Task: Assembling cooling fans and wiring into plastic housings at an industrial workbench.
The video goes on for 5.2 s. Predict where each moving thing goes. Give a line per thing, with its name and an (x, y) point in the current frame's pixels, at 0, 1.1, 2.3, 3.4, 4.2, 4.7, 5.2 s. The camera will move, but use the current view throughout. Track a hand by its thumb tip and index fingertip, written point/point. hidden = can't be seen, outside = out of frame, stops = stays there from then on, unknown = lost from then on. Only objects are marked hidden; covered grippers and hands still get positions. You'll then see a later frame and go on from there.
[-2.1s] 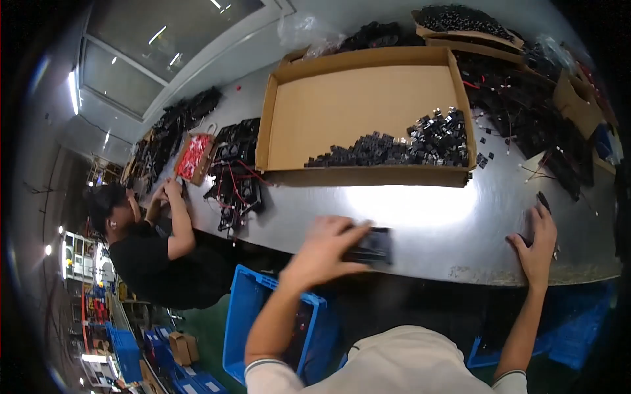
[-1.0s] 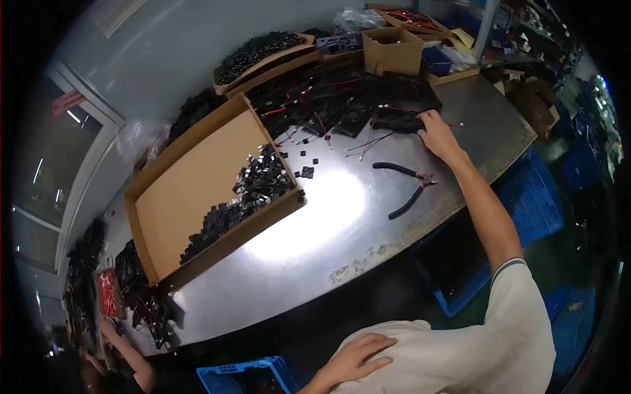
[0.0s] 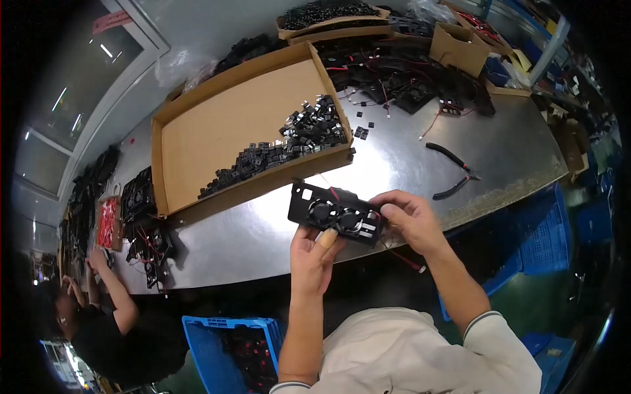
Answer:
black dual-fan housing with red wire: (335, 214) (308, 256) (303, 264) (333, 257) (309, 265) (328, 254) (322, 255)
small black socket: hidden hidden (320, 215) (353, 213) (354, 211) (358, 210) (344, 243)
left hand: (331, 231)/(322, 208) (315, 258)/(288, 222) (289, 276)/(307, 237) (342, 276)/(311, 231) (306, 277)/(295, 236) (340, 270)/(301, 231) (342, 273)/(309, 233)
right hand: (380, 212)/(370, 204) (335, 272)/(325, 253) (326, 215)/(316, 203) (356, 217)/(348, 206) (360, 212)/(350, 201) (365, 210)/(354, 201) (358, 244)/(346, 232)

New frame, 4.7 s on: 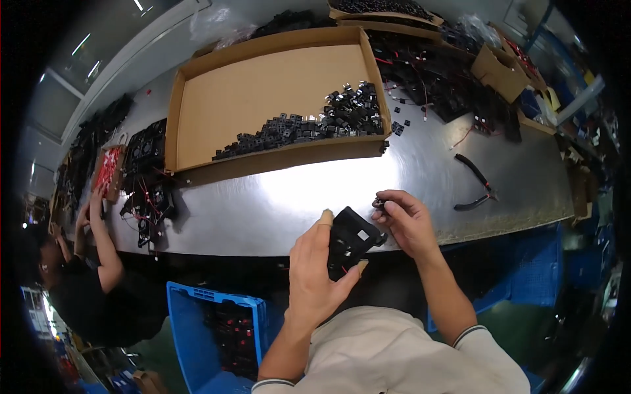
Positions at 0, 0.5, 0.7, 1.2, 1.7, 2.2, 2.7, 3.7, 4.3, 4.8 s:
black dual-fan housing with red wire: (347, 242) (340, 242) (328, 243) (355, 235) (359, 234) (358, 235) (367, 234) (368, 235) (368, 236) (378, 234)
small black socket: (380, 204) (365, 234) (391, 228) (399, 207) (397, 199) (395, 203) (401, 203) (403, 202) (402, 204) (414, 204)
left hand: (354, 262)/(326, 213) (356, 265)/(330, 217) (334, 265)/(308, 206) (343, 265)/(324, 205) (353, 262)/(330, 211) (352, 261)/(328, 212) (359, 257)/(336, 212) (356, 259)/(337, 214) (358, 261)/(338, 213) (368, 258)/(348, 211)
right hand: (387, 205)/(377, 194) (379, 238)/(370, 223) (395, 230)/(386, 216) (398, 215)/(393, 197) (397, 205)/(394, 188) (395, 208)/(392, 192) (401, 207)/(397, 192) (402, 209)/(398, 193) (402, 211)/(398, 195) (412, 210)/(408, 194)

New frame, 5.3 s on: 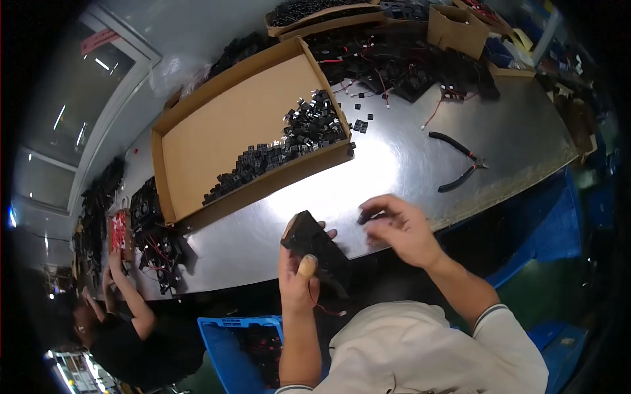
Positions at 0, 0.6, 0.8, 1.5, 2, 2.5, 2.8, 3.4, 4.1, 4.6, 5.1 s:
black dual-fan housing with red wire: (317, 252) (329, 251) (342, 246) (342, 233) (335, 238) (333, 229) (337, 232) (337, 231) (341, 231) stops
small black socket: (366, 218) (339, 238) (361, 240) (352, 211) hidden hidden hidden hidden hidden hidden hidden
left hand: (319, 260)/(302, 221) (335, 260)/(318, 229) (351, 257)/(340, 232) (357, 252)/(354, 223) (361, 253)/(343, 213) (353, 247)/(342, 207) (353, 248)/(342, 207) (355, 249)/(343, 208) (361, 247)/(348, 207) (366, 243)/(350, 206) (366, 242)/(350, 203)
right hand: (370, 226)/(363, 206) (348, 245)/(341, 234) (367, 242)/(359, 230) (361, 222)/(351, 208) (367, 231)/(366, 224) (370, 228)/(368, 220) (371, 221)/(370, 216) (369, 228)/(369, 221) (360, 197)/(353, 188) (276, 182)/(270, 171) (271, 159)/(270, 152)

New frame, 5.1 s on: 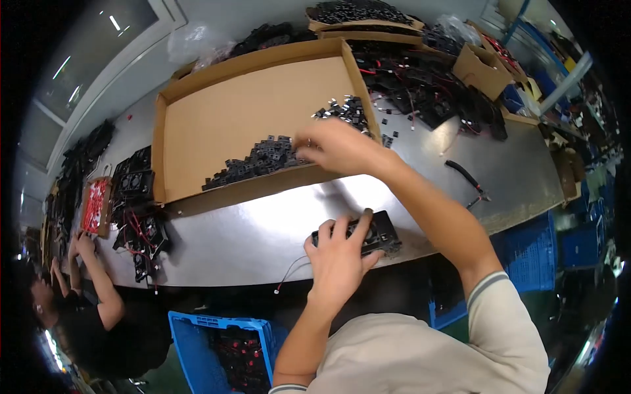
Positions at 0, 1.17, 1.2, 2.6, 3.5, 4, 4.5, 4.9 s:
black dual-fan housing with red wire: (436, 111) (436, 111) (436, 111) (436, 111) (422, 124) (414, 139) (420, 133) (424, 128)
right hand: (299, 154)/(296, 147) (373, 174)/(372, 154) (377, 176)/(374, 159) (386, 122)/(384, 115) (396, 154)/(392, 138) (399, 138)/(398, 134) (399, 133)/(398, 128) (374, 191)/(371, 186)

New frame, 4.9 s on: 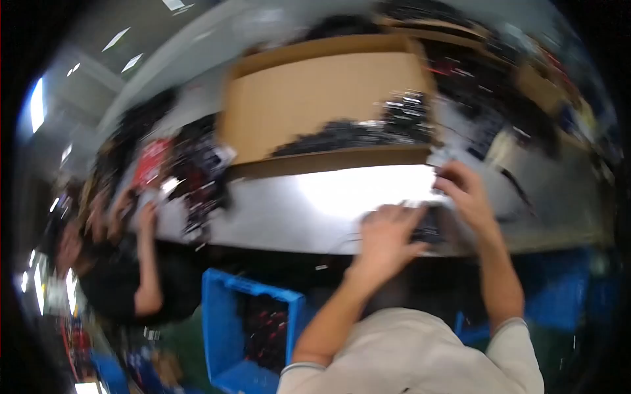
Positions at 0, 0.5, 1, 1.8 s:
small black socket: (438, 179) (445, 226) (437, 234) (432, 232)
right hand: (438, 186)/(436, 181) (446, 234)/(444, 225) (445, 238)/(444, 228) (439, 236)/(440, 228)

